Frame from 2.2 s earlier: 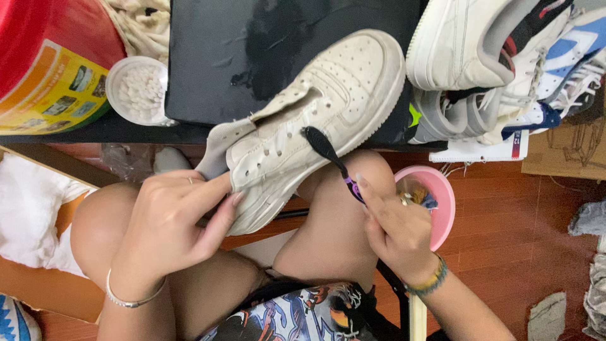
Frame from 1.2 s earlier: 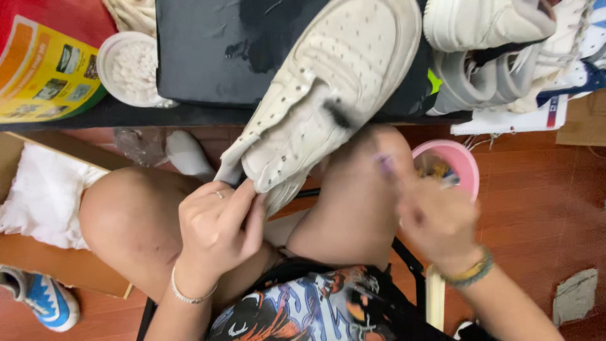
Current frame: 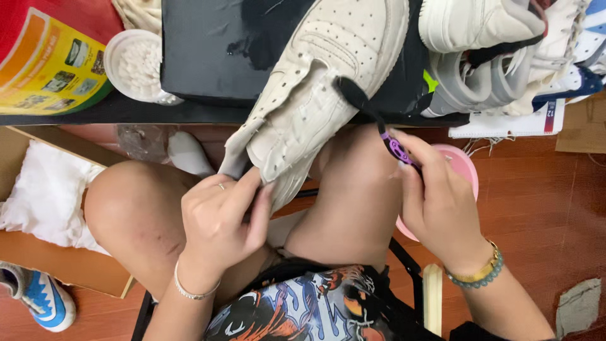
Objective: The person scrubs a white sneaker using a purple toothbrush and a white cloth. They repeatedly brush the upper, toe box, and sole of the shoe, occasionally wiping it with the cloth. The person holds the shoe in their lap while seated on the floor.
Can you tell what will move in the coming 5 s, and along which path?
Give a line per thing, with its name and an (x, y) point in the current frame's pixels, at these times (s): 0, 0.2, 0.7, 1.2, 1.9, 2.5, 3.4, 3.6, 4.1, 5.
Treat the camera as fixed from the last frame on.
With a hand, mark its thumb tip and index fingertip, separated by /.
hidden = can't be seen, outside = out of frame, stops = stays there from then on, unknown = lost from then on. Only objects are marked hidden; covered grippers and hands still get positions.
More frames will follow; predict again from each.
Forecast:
white sneaker without laces: (312, 95) (307, 99) (308, 109) (310, 103) (292, 97) (272, 87) (270, 95) (268, 90) (259, 81) (278, 81)
purple and black toothbrush: (389, 141) (382, 129) (365, 131) (363, 154) (342, 156) (335, 133) (323, 157) (368, 133) (305, 176) (270, 205)
left hand: (264, 184)/(263, 170) (265, 186)/(247, 174) (261, 188)/(260, 173) (258, 184)/(255, 170) (242, 173)/(230, 158) (197, 122)/(197, 121) (195, 122)/(197, 117) (189, 114)/(193, 110) (181, 106)/(191, 106) (184, 114)/(188, 113)
right hand: (404, 164)/(400, 129) (393, 165)/(377, 121) (379, 179)/(358, 146) (369, 178)/(361, 161) (346, 174)/(343, 149) (347, 143)/(349, 122) (337, 173)/(322, 142) (374, 150)/(366, 112) (318, 193)/(304, 160) (289, 217)/(272, 186)

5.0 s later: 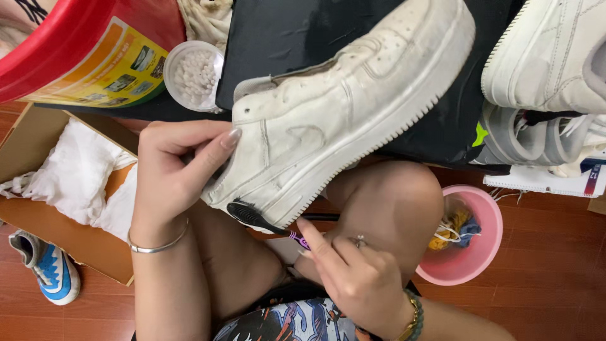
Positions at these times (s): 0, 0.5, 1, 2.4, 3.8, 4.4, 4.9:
white sneaker without laces: (331, 118) (334, 118) (339, 122) (336, 122) (357, 152) (354, 135) (324, 129)
purple and black toothbrush: (297, 238) (370, 196) (328, 219) (409, 159) (400, 203) (426, 169) (393, 162)
left hand: (233, 136)/(236, 134) (241, 144)/(243, 134) (247, 150)/(250, 141) (239, 162)/(248, 152) (279, 220)/(283, 206) (274, 197)/(276, 188) (244, 167)/(249, 164)
right hand: (314, 252)/(303, 220) (379, 214)/(380, 198) (341, 230)/(341, 211) (416, 185)/(426, 162) (417, 209)/(428, 183) (413, 195)/(424, 170) (395, 183)/(398, 161)

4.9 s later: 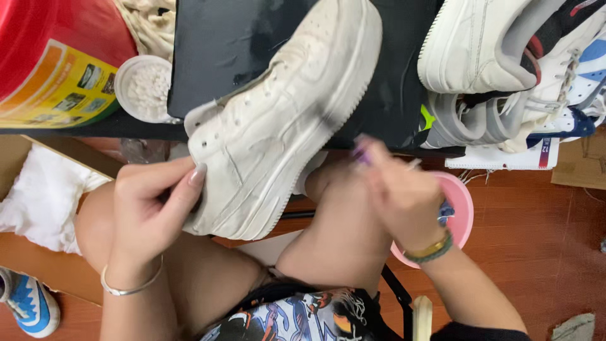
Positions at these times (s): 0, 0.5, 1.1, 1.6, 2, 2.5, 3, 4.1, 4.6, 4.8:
white sneaker without laces: (279, 123) (254, 98) (255, 91) (221, 90) (225, 92) (252, 109) (251, 75) (302, 87) (307, 103) (296, 115)
purple and black toothbrush: (360, 152) (351, 138) (357, 111) (391, 51) (365, 26) (373, 42) stops
stained white cloth: hidden hidden hidden hidden hidden outside hidden (311, 152) (461, 75) (346, 59)
left hand: (201, 169)/(207, 165) (170, 108)/(182, 104) (167, 102)/(179, 111) (134, 98)/(132, 127) (143, 108)/(137, 150) (164, 127)/(177, 119) (184, 120)/(185, 109) (216, 143)/(219, 140) (232, 147)/(236, 142) (266, 155)/(266, 143)
right hand: (357, 171)/(356, 149) (344, 165)/(343, 145) (332, 192)/(318, 176) (398, 76)/(402, 51) (385, 33)/(397, 5) outside unknown

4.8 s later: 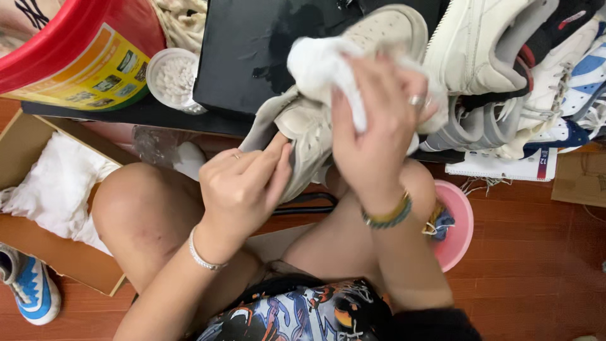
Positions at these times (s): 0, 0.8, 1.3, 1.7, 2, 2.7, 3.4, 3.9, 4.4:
white sneaker without laces: (312, 118) (319, 101) (315, 112) (310, 94) (291, 101) (292, 103) (295, 100) (284, 86) (269, 107)
purple and black toothbrush: (379, 66) (379, 66) (379, 66) (379, 66) (385, 71) (401, 85) outside outside outside
stained white cloth: (355, 76) (278, 176) (409, 133) (255, 158) (409, 130) outside stops
left hand: (284, 151)/(286, 140) (231, 133)/(230, 125) (238, 87)/(243, 98) (212, 86)/(216, 108) (207, 85)/(220, 114) (193, 112)/(224, 136) (209, 110)/(228, 140) (166, 98)/(199, 134) (69, 135)/(154, 171)
right hand: (349, 91)/(355, 56) (264, 218)/(246, 202) (432, 107)/(446, 84) (280, 205)/(253, 191) (499, 111)/(453, 85) (396, 93)/(415, 66) outside outside outside

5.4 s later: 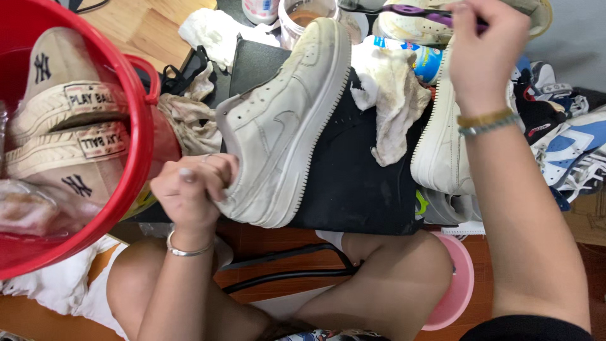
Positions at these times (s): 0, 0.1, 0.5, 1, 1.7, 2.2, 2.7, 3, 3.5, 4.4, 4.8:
white sneaker without laces: (284, 128) (286, 136) (299, 200) (304, 194) (302, 191) (296, 177) (293, 190) (294, 201) stops
purple and black toothbrush: (421, 12) (438, 19) (381, 194) (343, 219) (355, 208) (314, 263) (325, 257) (314, 289) (322, 264) (322, 255) (336, 295)
left hand: (180, 173)/(214, 198) (186, 186)/(219, 205) (185, 251)/(211, 265) (221, 222)/(225, 219) (241, 225)/(260, 217) (228, 203)/(247, 203) (228, 215)/(255, 208) (249, 256)/(278, 225) (259, 265)/(284, 218) (263, 257)/(286, 221) (260, 254)/(283, 222)
right hand: (462, 5)/(452, 3) (484, 19)/(470, 25) (433, 207)/(422, 201) (350, 251)/(350, 224) (367, 244)/(356, 221) (347, 278)/(331, 257) (345, 284)/(335, 261) (328, 314)/(324, 291) (330, 297)/(331, 277) (328, 291)/(331, 268) (344, 325)/(344, 300)

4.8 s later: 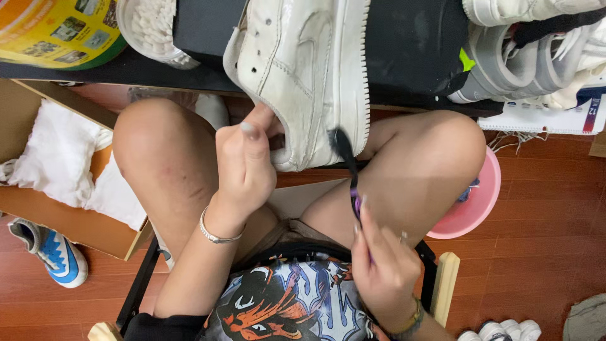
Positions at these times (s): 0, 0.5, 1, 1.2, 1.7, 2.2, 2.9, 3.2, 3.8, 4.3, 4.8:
white sneaker without laces: (303, 52) (288, 37) (339, 36) (374, 30) (383, 37) (377, 44) (372, 50) (363, 56) (311, 47) (291, 38) (288, 38)
purple and black toothbrush: (355, 196) (356, 59) (411, 94) (393, 146) (431, 144) (426, 125) (371, 152) (426, 110) (424, 36) (362, 120) (393, 46)
left hand: (250, 125)/(288, 95) (238, 77)/(247, 116) (279, 127)/(269, 135) (313, 166)/(282, 158) (324, 179)/(303, 158) (316, 172)/(298, 160) (310, 159)/(289, 156) (300, 143)/(280, 148) (245, 74)/(266, 84) (217, 60)/(256, 57) (160, 47)/(245, 53)
right hand: (362, 228)/(365, 200) (377, 104)/(363, 58) (441, 127)/(430, 89) (452, 154)/(440, 136) (465, 170)/(455, 139) (442, 178)/(429, 150) (428, 168)/(421, 138) (441, 143)/(446, 113) (428, 87)/(429, 48) (405, 142)/(390, 109) (410, 104)/(393, 55)

